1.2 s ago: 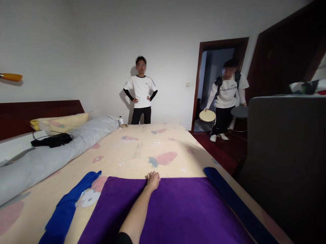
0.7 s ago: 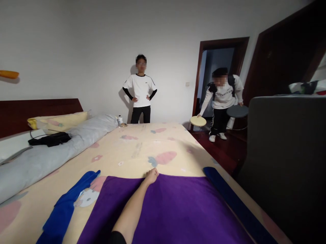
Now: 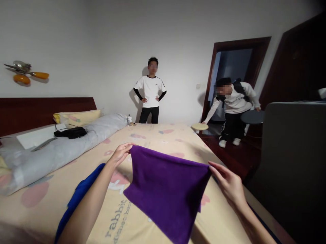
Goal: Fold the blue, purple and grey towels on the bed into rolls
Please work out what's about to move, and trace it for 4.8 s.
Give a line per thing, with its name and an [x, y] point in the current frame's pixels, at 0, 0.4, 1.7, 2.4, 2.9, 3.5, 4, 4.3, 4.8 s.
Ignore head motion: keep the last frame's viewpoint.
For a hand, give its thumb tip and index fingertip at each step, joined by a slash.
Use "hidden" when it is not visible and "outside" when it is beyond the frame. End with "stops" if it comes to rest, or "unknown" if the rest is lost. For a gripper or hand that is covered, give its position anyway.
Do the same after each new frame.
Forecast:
purple towel: [167, 186] [164, 180] [159, 175] [163, 155] [162, 194] stops
left hand: [134, 146]/[135, 145] [130, 149]/[130, 146] [126, 144]/[123, 146] [129, 155]/[129, 154] [122, 219]/[127, 218] [142, 222]/[149, 212] [137, 224]/[138, 206] [153, 196]/[155, 183] [142, 189]/[143, 180]
right hand: [210, 167]/[208, 164] [204, 150]/[203, 156] [191, 143]/[197, 150] [197, 156]/[195, 156] unknown

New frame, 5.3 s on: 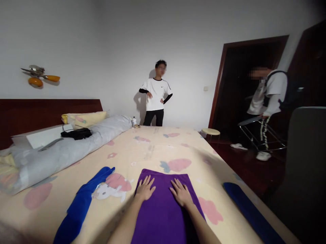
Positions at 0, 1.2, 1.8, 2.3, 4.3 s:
purple towel: [165, 205] [165, 205] [166, 213] [165, 211] [165, 198]
left hand: [154, 187]/[153, 178] [122, 243]/[134, 237] outside [125, 223]/[128, 222] [132, 204]/[136, 197]

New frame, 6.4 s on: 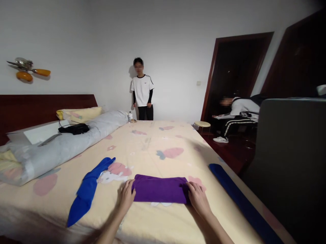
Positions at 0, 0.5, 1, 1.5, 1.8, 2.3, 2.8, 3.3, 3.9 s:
purple towel: [160, 189] [161, 190] [161, 189] [162, 193] [162, 190] [161, 189] [161, 189] [168, 174] [187, 182]
left hand: [133, 190]/[137, 181] [146, 203]/[151, 188] [130, 198]/[140, 191] [132, 191]/[137, 185] [135, 188]/[141, 179] [147, 198]/[150, 183] [137, 196]/[142, 184] [154, 201]/[156, 194] [174, 231]/[171, 204]
right hand: [189, 191]/[183, 184] [178, 203]/[173, 189] [190, 201]/[184, 192] [192, 192]/[187, 186] [188, 188]/[182, 179] [176, 198]/[173, 183] [189, 195]/[181, 184] [185, 157]/[180, 151] [196, 149]/[189, 146]

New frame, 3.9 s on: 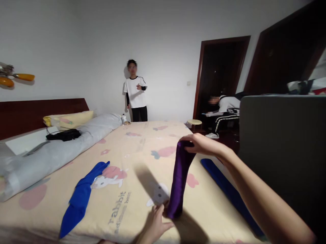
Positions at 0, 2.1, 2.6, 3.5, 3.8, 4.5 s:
purple towel: [179, 178] [218, 187] stops
bright blue towel: [82, 192] [90, 185] [150, 202] [151, 205] [152, 207] [156, 195]
left hand: [170, 226]/[167, 201] [93, 185]/[92, 183] [161, 212]/[164, 208] [150, 209]/[152, 201] [147, 198]/[148, 201] [129, 189]/[131, 193]
right hand: [185, 146]/[179, 143] [232, 224]/[231, 213] [160, 202]/[157, 196] [150, 198]/[148, 201] [153, 200]/[154, 206] [183, 191]/[183, 196]

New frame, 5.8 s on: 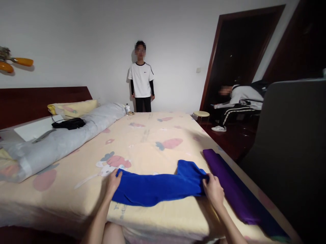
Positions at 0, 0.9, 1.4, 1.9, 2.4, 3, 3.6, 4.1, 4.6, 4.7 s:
bright blue towel: [160, 186] [161, 194] [161, 188] [159, 181] [159, 179] [160, 179] [159, 181] stops
left hand: [120, 173]/[121, 172] [116, 178]/[114, 179] [112, 170]/[112, 172] unknown
right hand: [205, 178]/[205, 176] [192, 169]/[192, 165] [202, 161]/[201, 161] [200, 161]/[200, 156] [197, 170]/[196, 164] [222, 201]/[214, 192] [233, 211]/[225, 210] [170, 187]/[168, 177] [196, 197]/[199, 182] [199, 196]/[202, 182]

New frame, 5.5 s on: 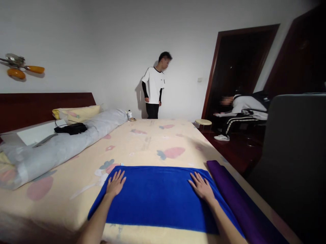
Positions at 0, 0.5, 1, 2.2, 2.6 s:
left hand: [125, 178]/[124, 171] [148, 179]/[150, 171] [130, 173]/[128, 167] [157, 202]/[156, 189] [108, 209]/[105, 196]
right hand: [188, 182]/[190, 174] [164, 182]/[162, 173] [189, 176]/[191, 169] [164, 203]/[164, 189] [206, 216]/[209, 199]

